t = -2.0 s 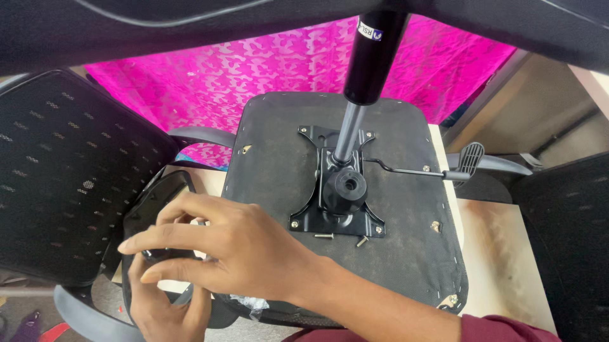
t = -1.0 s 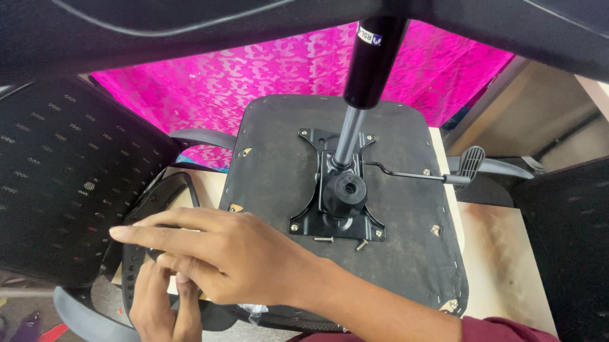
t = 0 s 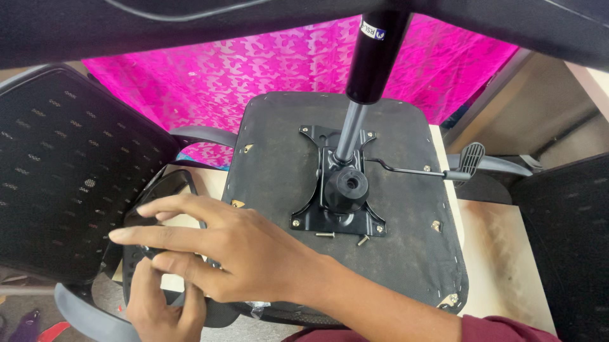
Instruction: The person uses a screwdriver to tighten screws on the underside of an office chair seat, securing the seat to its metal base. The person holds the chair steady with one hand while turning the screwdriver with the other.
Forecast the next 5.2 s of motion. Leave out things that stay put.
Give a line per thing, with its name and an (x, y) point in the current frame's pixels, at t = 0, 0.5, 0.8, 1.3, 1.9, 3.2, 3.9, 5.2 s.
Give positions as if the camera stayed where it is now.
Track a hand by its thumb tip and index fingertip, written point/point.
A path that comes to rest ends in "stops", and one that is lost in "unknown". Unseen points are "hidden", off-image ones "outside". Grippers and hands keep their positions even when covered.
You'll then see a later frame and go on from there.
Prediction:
black-handled screwdriver: (160, 253) (163, 246) (163, 245) (171, 255) (157, 255) (176, 252) (173, 248) (178, 252)
left hand: (194, 265)/(172, 245) (196, 269)/(178, 245) (194, 266)/(178, 243) (196, 270)/(154, 248) (189, 271)/(168, 243) (200, 271)/(162, 253) (196, 268)/(181, 255) (201, 271)/(171, 254)
right hand: (158, 267)/(128, 245) (155, 261)/(125, 234) (164, 260)/(122, 226) (157, 277)/(132, 247) (164, 262)/(123, 234) (159, 275)/(137, 245) (159, 265)/(132, 237) (162, 277)/(135, 249)

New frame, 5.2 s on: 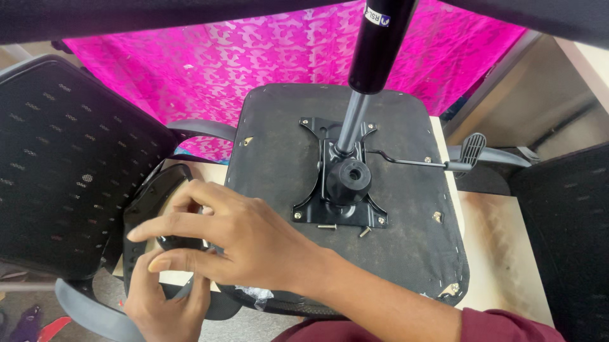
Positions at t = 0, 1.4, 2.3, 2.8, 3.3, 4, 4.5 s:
black-handled screwdriver: (181, 243) (176, 245) (151, 272) (170, 250) (184, 235) (270, 152) (279, 153)
left hand: (204, 262)/(174, 246) (195, 265)/(180, 248) (208, 279)/(193, 262) (246, 270)/(226, 232) (249, 270)/(235, 247) (338, 268)/(330, 242) (339, 240)/(336, 221)
right hand: (165, 267)/(137, 239) (166, 263)/(131, 238) (164, 278)/(122, 266) (162, 272)/(142, 245) (163, 266)/(163, 221) (248, 167)/(255, 127) (257, 161)/(261, 124)

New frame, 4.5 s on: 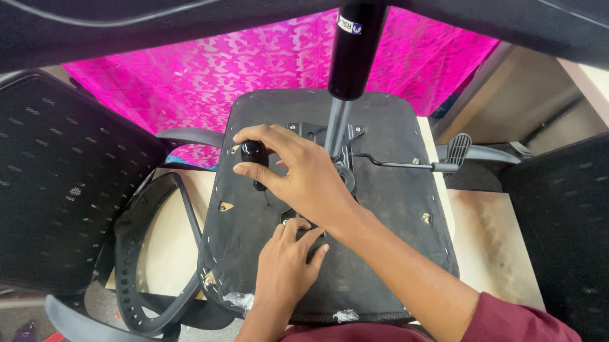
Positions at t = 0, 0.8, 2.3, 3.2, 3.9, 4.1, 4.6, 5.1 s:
black-handled screwdriver: (256, 165) (278, 154) (264, 134) (234, 101) (220, 102) (220, 95) (198, 87) (206, 83)
silver screw: hidden (270, 218) (230, 145) (224, 143) (226, 144) (226, 144) (228, 145) (232, 148)
left hand: (324, 248)/(320, 229) (265, 226)/(268, 206) (231, 148)/(226, 140) (229, 142)/(221, 138) (238, 109)/(205, 76) (236, 95)/(209, 62) (209, 81)/(176, 42) (210, 73)/(200, 42)
right hand: (233, 175)/(237, 138) (270, 153)/(267, 119) (254, 131)/(258, 100) (223, 97)/(230, 68) (211, 90)/(200, 57) (211, 82)/(205, 41) (265, 132)/(262, 121) (283, 158)/(291, 159)

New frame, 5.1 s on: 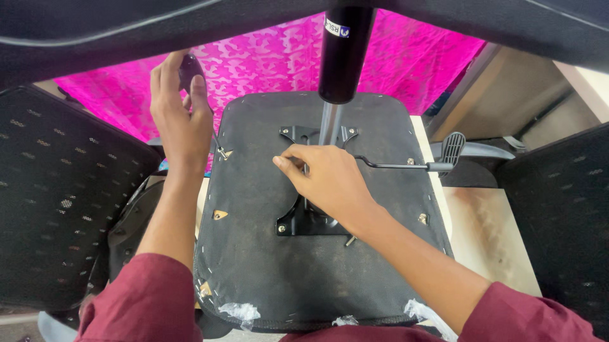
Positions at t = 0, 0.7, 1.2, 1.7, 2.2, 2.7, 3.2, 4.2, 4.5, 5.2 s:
black-handled screwdriver: (196, 89) (186, 91) (190, 88) (188, 90) (186, 90) (192, 92) (197, 92) (185, 98) (186, 94) (198, 91)
left hand: (199, 79)/(188, 48) (194, 74)/(178, 54) (198, 76)/(171, 49) (185, 75)/(171, 53) (196, 73)/(176, 61) (190, 72)/(184, 56) (182, 63)/(179, 44) (183, 69)/(170, 65) (192, 72)/(173, 62) (197, 62)/(190, 50)
right hand: (277, 163)/(286, 162) (277, 161)/(292, 171) (278, 160)/(295, 174) stops

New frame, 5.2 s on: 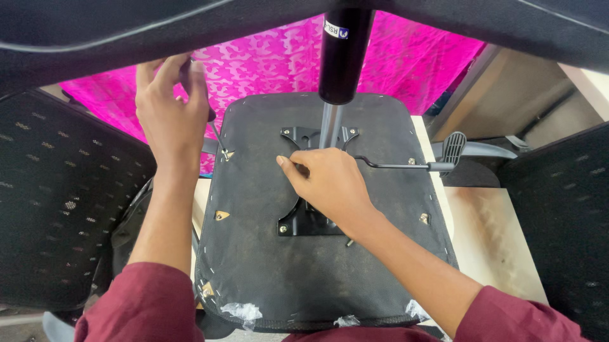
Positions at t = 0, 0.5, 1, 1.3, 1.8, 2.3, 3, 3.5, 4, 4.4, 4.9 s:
left hand: (196, 64)/(188, 52) (201, 71)/(195, 55) (185, 71)/(185, 57) (190, 72)/(181, 60) (178, 69)/(179, 52) (193, 76)/(180, 60) (201, 81)/(182, 65) (195, 72)/(182, 56) (184, 65)/(186, 52) (189, 61)/(184, 62) (190, 72)/(183, 59)

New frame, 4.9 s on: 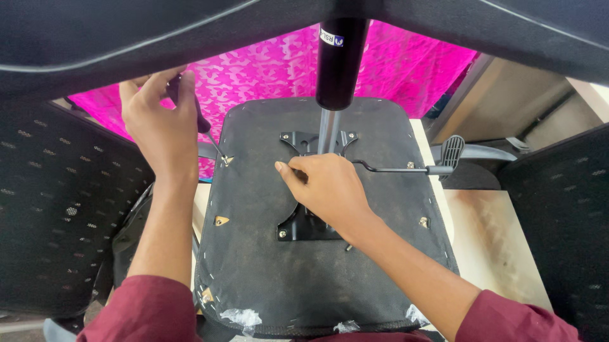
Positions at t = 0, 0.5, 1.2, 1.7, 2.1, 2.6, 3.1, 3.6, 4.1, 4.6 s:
black-handled screwdriver: (193, 108) (197, 106) (201, 104) (201, 103) (205, 101) (206, 111) (205, 112) (210, 116) (207, 114) (200, 115)
left hand: (186, 80)/(179, 68) (183, 80)/(180, 67) (200, 70)/(189, 66) (196, 67)/(188, 68) (197, 65)/(191, 70) (193, 73)/(181, 75) (193, 75)/(182, 68) (192, 70)/(183, 69) (199, 72)/(184, 80) (188, 75)/(182, 78)

